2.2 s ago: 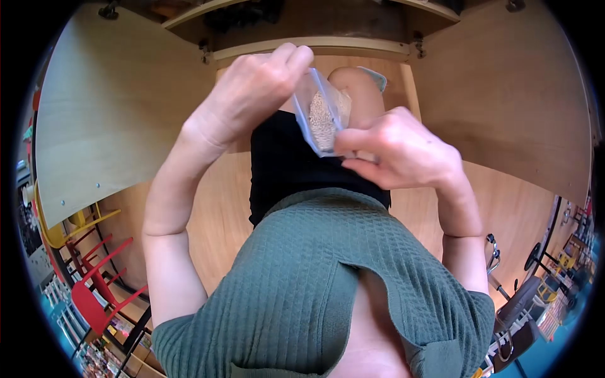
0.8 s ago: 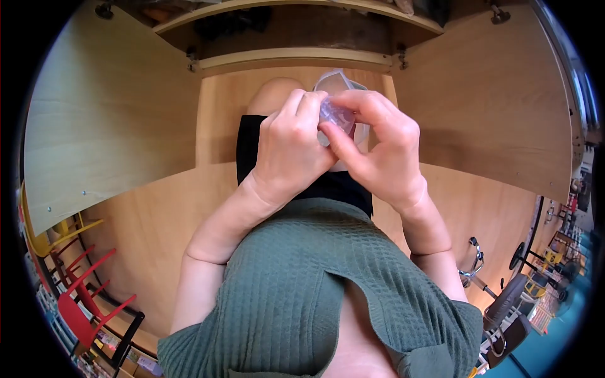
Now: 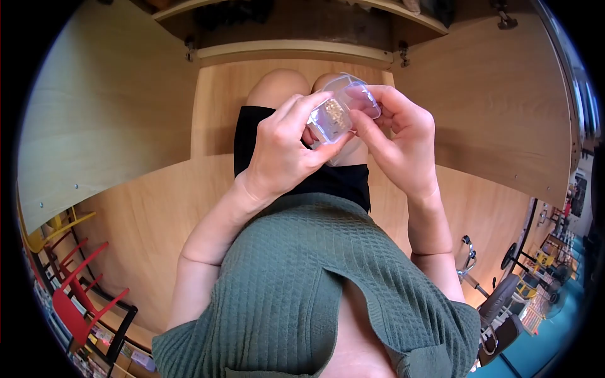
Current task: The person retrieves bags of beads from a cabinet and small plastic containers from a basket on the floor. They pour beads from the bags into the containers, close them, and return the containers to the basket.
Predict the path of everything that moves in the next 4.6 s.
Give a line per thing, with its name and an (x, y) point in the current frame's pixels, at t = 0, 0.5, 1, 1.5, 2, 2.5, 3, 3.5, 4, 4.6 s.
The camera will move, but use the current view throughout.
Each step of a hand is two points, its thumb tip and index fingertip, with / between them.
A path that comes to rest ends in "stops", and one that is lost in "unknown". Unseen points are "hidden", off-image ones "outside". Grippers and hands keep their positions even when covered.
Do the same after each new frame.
clear zip bag of beige beads marked G16: (346, 142) (346, 142) (315, 130) (312, 139) (322, 133) (318, 141) stops
small clear hinged plastic container: (330, 119) (324, 119) (326, 129) (325, 141) (340, 125) (319, 138) (318, 132) (319, 133) (323, 131) (319, 134)
left hand: (340, 136)/(329, 96) (308, 134)/(319, 96) (315, 145)/(295, 106) (308, 160)/(305, 155) (304, 146)/(303, 146) (302, 147)/(298, 146) stops
right hand: (354, 112)/(355, 97) (346, 114)/(348, 104) (332, 120)/(335, 116) (327, 143)/(328, 132) (343, 123)/(346, 116) (317, 139)/(328, 137) (334, 124)/(341, 127) (338, 124)/(343, 126) (343, 121)/(345, 124) (329, 125)/(332, 127)

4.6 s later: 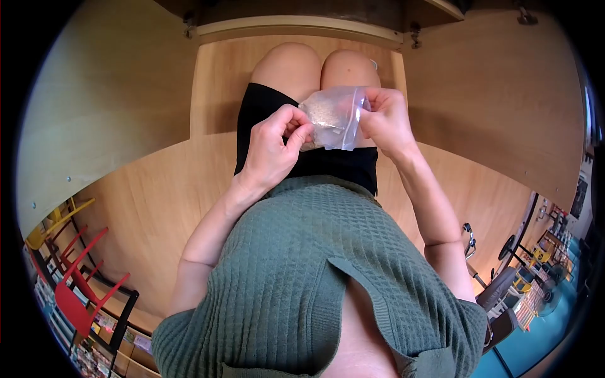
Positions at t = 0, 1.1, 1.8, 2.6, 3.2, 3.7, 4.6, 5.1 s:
clear zip bag of beige beads marked G16: (330, 119) (331, 127) (330, 144) (335, 145) (335, 145) (335, 145) (339, 130) (336, 125)
small clear hinged plastic container: (329, 113) (356, 123) (367, 103) (343, 62) (347, 73) (378, 68) (363, 80) (359, 74)
left hand: (307, 125)/(304, 126) (306, 133)/(303, 131) (303, 157)/(303, 152) (344, 87)/(327, 47) (336, 82)/(339, 58) (362, 93)/(348, 63) (330, 112)/(329, 106) (326, 105)/(327, 97)
right hand: (341, 104)/(343, 106) (376, 119)/(373, 113) (390, 99)/(386, 90) (355, 74)/(358, 46) (358, 93)/(354, 58) (386, 84)/(390, 63) (366, 84)/(368, 80) (359, 80)/(361, 74)

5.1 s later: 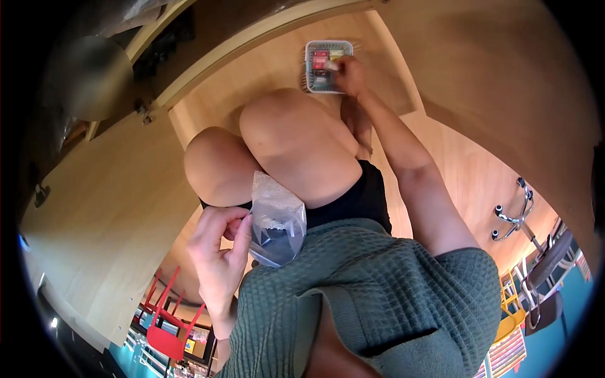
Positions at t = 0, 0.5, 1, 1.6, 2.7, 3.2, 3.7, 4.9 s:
clear zip bag of beige beads marked G16: (277, 219) (272, 216) (270, 212) (271, 209) (273, 212) (268, 220) (247, 253) (170, 234)
small clear hinged plastic container: (332, 65) (320, 80) (318, 75) (319, 78) (321, 76) (319, 82) hidden hidden
left hand: (248, 220)/(244, 214) (246, 214)/(242, 207) (243, 208)/(242, 202) (244, 204)/(241, 198) (246, 205)/(244, 199) (236, 211)/(232, 208) (195, 245)/(192, 245) (204, 253)/(188, 217)
right hand: (337, 71)/(335, 63) (325, 87)/(324, 76) (320, 77)/(321, 69) (318, 82)/(316, 74) (323, 81)/(323, 77) (340, 77)/(338, 67) (285, 265)/(271, 196) (234, 296)/(183, 196)

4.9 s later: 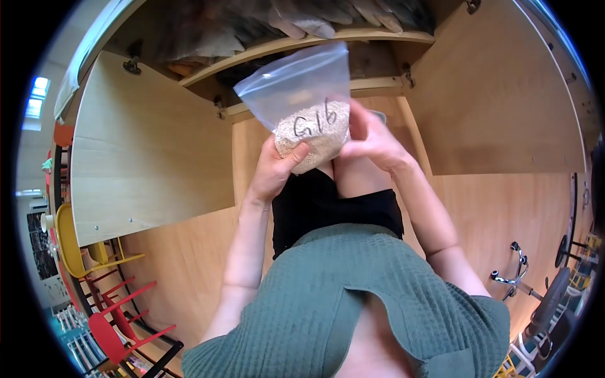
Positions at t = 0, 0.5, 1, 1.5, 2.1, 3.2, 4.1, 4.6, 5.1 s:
clear zip bag of beige beads marked G16: (304, 113) (309, 130) (316, 131) (319, 135) (317, 145) (317, 154) (315, 158) (318, 162) (320, 170)
left hand: (308, 145)/(307, 123) (266, 119)/(262, 109) (277, 122)/(272, 121) (282, 131)/(279, 127) (285, 137)/(278, 131) (295, 139)/(290, 139) (301, 137)/(296, 135) (322, 141)/(318, 139) (326, 141)/(321, 133)
right hand: (340, 154)/(328, 99) (318, 169)/(313, 135) (316, 167)/(309, 136) (318, 165)/(313, 137) (321, 175)/(313, 149) (318, 183)/(310, 159) (316, 189)/(307, 165) (316, 189)/(302, 155) (299, 182)/(293, 161)

